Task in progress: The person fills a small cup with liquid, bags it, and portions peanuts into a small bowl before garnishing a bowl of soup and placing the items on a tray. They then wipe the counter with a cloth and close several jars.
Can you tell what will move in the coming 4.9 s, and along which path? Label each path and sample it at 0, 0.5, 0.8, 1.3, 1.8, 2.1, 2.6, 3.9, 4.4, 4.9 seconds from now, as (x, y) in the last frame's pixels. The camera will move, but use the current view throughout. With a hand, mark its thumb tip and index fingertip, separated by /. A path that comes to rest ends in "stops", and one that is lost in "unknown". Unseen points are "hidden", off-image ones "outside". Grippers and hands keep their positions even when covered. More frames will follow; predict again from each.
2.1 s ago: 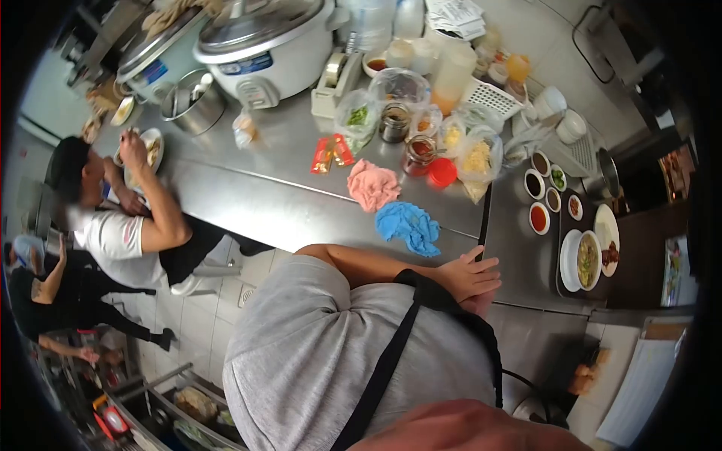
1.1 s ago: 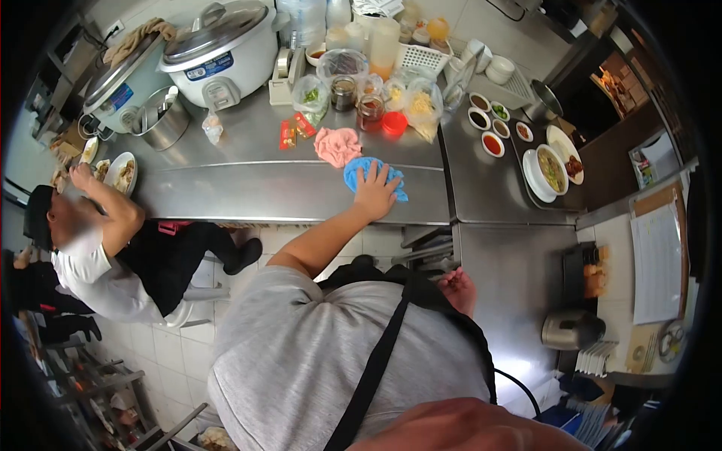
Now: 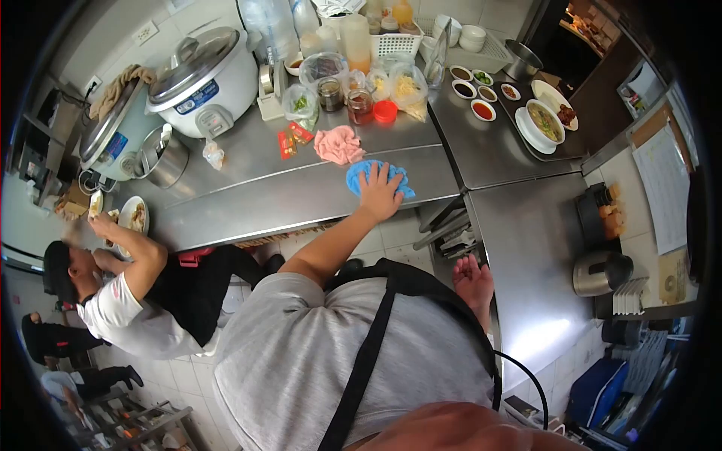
blue cloth: (376, 178) (345, 100) outside (371, 179) (383, 150) (364, 114) (358, 130) (352, 181) stops
glass jar of dark paste: (331, 95) (331, 95) (331, 95) (330, 90) (320, 83) (339, 108) (348, 137) (343, 132) (342, 134) (351, 140)
red jar lid: (385, 112) (385, 112) (385, 112) (385, 112) (385, 112) (385, 112) (385, 112) (347, 118) (343, 121) (351, 124)
left hand: (400, 195)/(399, 175) (374, 179)/(380, 159) (340, 119)/(328, 104) (342, 99)/(319, 84) (333, 92)/(318, 74) (345, 121)/(339, 100) (355, 154)/(346, 116) (349, 145)/(349, 113) (346, 147)/(353, 113) (352, 152)/(356, 117)
right hand: (485, 264)/(470, 256) (465, 115)/(417, 99) (461, 35)/(190, 47) (381, 167)/(394, 154) (395, 128)/(395, 131) (366, 121)/(367, 118) (366, 119)/(345, 125) (351, 136)/(353, 108) (344, 141)/(341, 101) (345, 118)/(376, 127)

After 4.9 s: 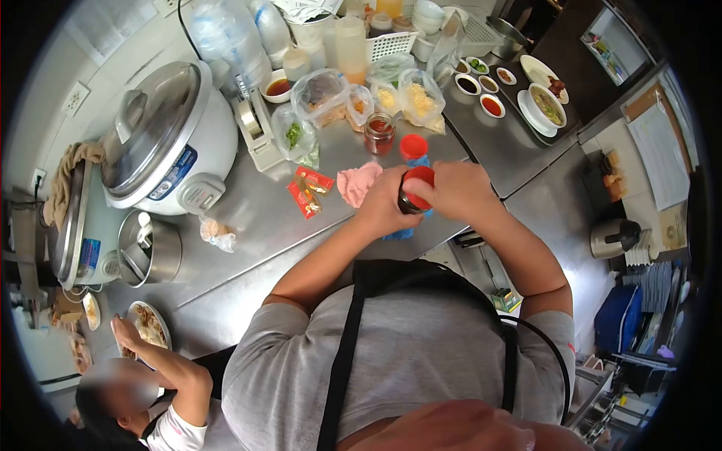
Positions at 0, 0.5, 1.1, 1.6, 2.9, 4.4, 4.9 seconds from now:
glass jar of dark paste: (408, 196) (419, 200) (524, 215) (651, 200) hidden hidden hidden
red jar lid: (420, 186) (431, 193) (530, 215) (658, 195) hidden hidden hidden
left hand: (419, 214)/(414, 170) (429, 219)/(432, 179) (529, 233)/(539, 202) (600, 204)/(599, 173) (401, 143)/(356, 137) (348, 234)/(332, 221) (288, 277)/(273, 268)
right hand: (413, 182)/(443, 181) (441, 214)/(436, 177) (534, 229)/(537, 201) (656, 197)/(660, 189) (661, 195)/(662, 187) (411, 118)/(414, 115) (413, 115)/(412, 123)

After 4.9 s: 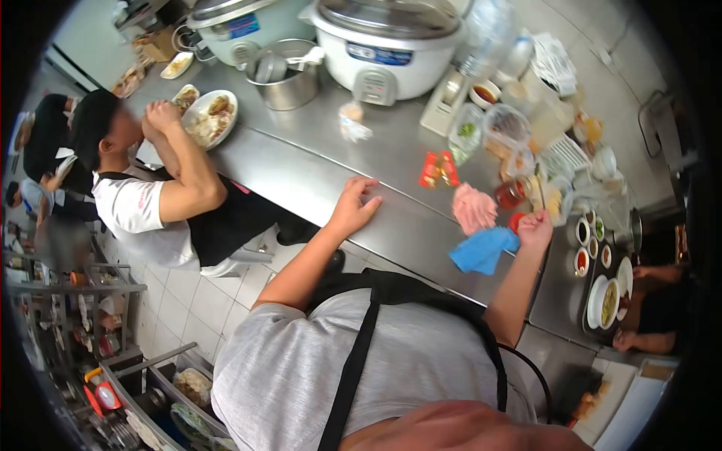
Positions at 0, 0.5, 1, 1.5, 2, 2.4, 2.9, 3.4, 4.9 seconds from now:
red jar lid: (518, 222) (518, 222) (518, 222) (518, 222) (526, 214) (530, 202) (525, 195) stops
small metal spoon: (540, 194) (286, 54) hidden hidden hidden hidden hidden hidden hidden
left hand: (377, 200)/(374, 183) (293, 165)/(293, 157) (291, 161)/(293, 155) (434, 179)/(438, 170) (517, 211)/(514, 182) (520, 216)/(518, 185) (519, 218)/(519, 188) (514, 217)/(516, 190) (514, 216)/(515, 189)
right hand: (546, 206)/(542, 209) (301, 55)/(306, 56) (462, 131)/(467, 131) (527, 231)/(528, 240) (536, 219)/(536, 215) (529, 205)/(535, 206) (523, 209)/(527, 198) (516, 188)/(534, 203) (523, 209)/(526, 179)

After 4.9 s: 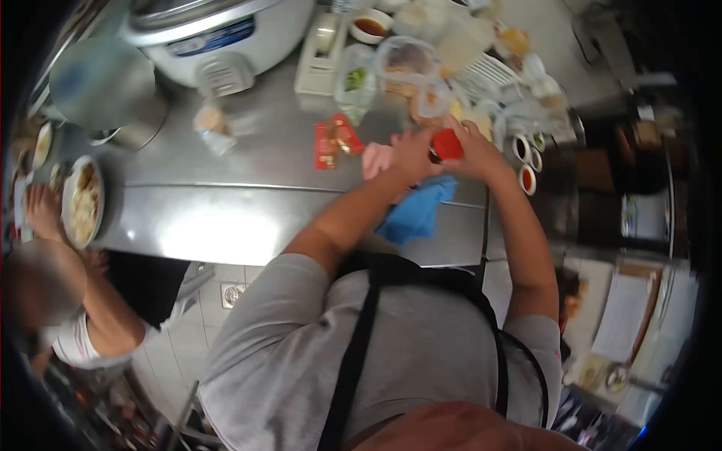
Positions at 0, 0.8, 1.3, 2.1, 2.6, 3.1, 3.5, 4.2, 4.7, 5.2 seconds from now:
blue cloth: (416, 212) (416, 212) (416, 212) (416, 212) (416, 212) (416, 212) (416, 212) (451, 195) (450, 206) (420, 121)
glass jar of red chili paste: (440, 150) (440, 150) (438, 153) (436, 154) (438, 151) (437, 149) (436, 149) (445, 153) (469, 195) (329, 188)
red jar lid: (447, 143) (448, 142) (444, 147) (442, 149) (445, 145) (444, 142) (447, 140) (454, 146) (478, 188) (325, 183)
left hand: (441, 168)/(435, 135) (440, 166)/(435, 130) (439, 166)/(436, 132) (439, 168)/(435, 136) (440, 163)/(436, 134) (439, 163)/(438, 133) (441, 166)/(436, 130) (448, 164)/(453, 131) (474, 205)/(474, 170) (336, 202)/(321, 164)
right hand: (451, 159)/(447, 123) (447, 155)/(462, 135) (453, 162)/(441, 130) (439, 162)/(441, 135) (442, 163)/(448, 140) (438, 155)/(456, 133) (441, 147)/(460, 143) (440, 182)/(445, 169) (467, 166)/(451, 163) (430, 91)/(432, 83)

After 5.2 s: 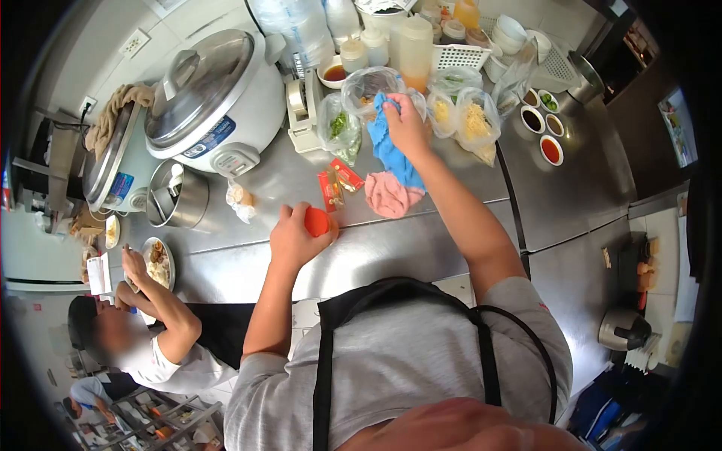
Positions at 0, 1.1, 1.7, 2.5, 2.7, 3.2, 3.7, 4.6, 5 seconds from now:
blue cloth: (389, 141) (407, 164) (451, 196) (390, 221) (301, 303) (292, 157) (265, 268) (343, 172) (331, 263)
pink cloth: (390, 194) (385, 195) (478, 224) (376, 231) (331, 305) (298, 293) (270, 283) (323, 178) (329, 275)
glass jar of red chili paste: (320, 225) (307, 227) (306, 230) (266, 330) (259, 332) (233, 284) (216, 260) (212, 257) (228, 262)
red jar lid: (316, 222) (302, 224) (301, 224) (253, 332) (248, 333) (227, 286) (211, 259) (206, 252) (221, 256)
red and gold sachet: (329, 191) (329, 191) (329, 191) (329, 191) (329, 191) (329, 191) (329, 191) (369, 174) (371, 173)
left hand: (327, 235)/(309, 208) (314, 235)/(293, 211) (314, 236)/(292, 210) (270, 336)/(239, 322) (265, 338)/(235, 323) (239, 296)/(219, 274) (222, 268)/(203, 249) (218, 259)/(197, 245) (232, 265)/(212, 244)
right hand: (383, 112)/(386, 103) (392, 192)/(399, 163) (463, 200)/(458, 184) (382, 251)/(370, 235) (312, 289)/(306, 291) (265, 168)/(273, 145) (260, 291)/(253, 292) (307, 179)/(317, 162) (329, 292)/(314, 284)

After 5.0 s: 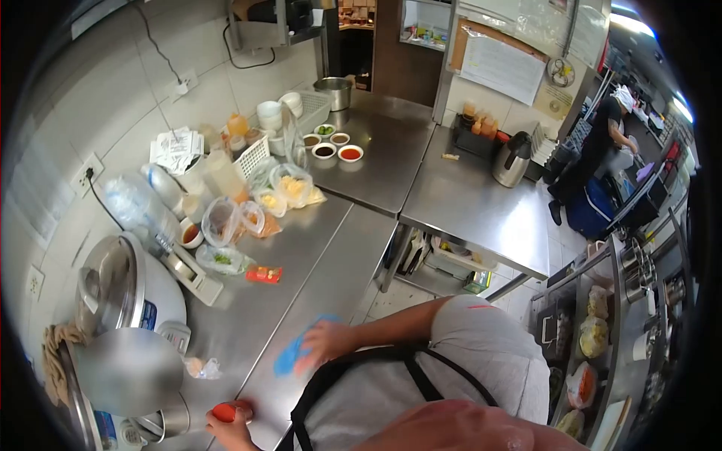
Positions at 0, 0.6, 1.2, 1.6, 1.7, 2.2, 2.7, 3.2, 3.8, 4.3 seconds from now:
blue cloth: (298, 347) (362, 293) (344, 250) stops
pink cloth: (307, 359) (348, 262) (328, 260) stops
glass jar of red chili paste: (233, 413) (356, 254) (362, 176) (470, 137) (496, 120) (518, 131) (513, 145) hidden hidden hidden
red jar lid: (224, 413) (349, 253) (361, 172) (469, 127) (495, 111) (518, 125) (513, 141) hidden hidden hidden
wooden clothespin: (450, 157) (450, 157) (450, 157) (450, 157) (450, 157) (450, 157) (450, 157) (450, 157) (455, 169) (408, 294)
left hand: (238, 411)/(210, 410) (363, 262)/(335, 243) (374, 181)/(350, 163) (447, 152)/(432, 139) (439, 169)/(427, 158) (425, 197)/(420, 191) (425, 197)/(421, 192) (426, 200)/(422, 196) (354, 298)/(342, 296) (360, 337)/(357, 338)
right hand: (315, 359)/(300, 363) (341, 244)/(330, 257) (367, 193)/(360, 156) (472, 137)/(469, 122) (495, 121)/(495, 110) (517, 130)/(523, 123) (513, 140)/(517, 135) (457, 149)/(454, 142) (454, 178)/(452, 174) (415, 298)/(406, 300)

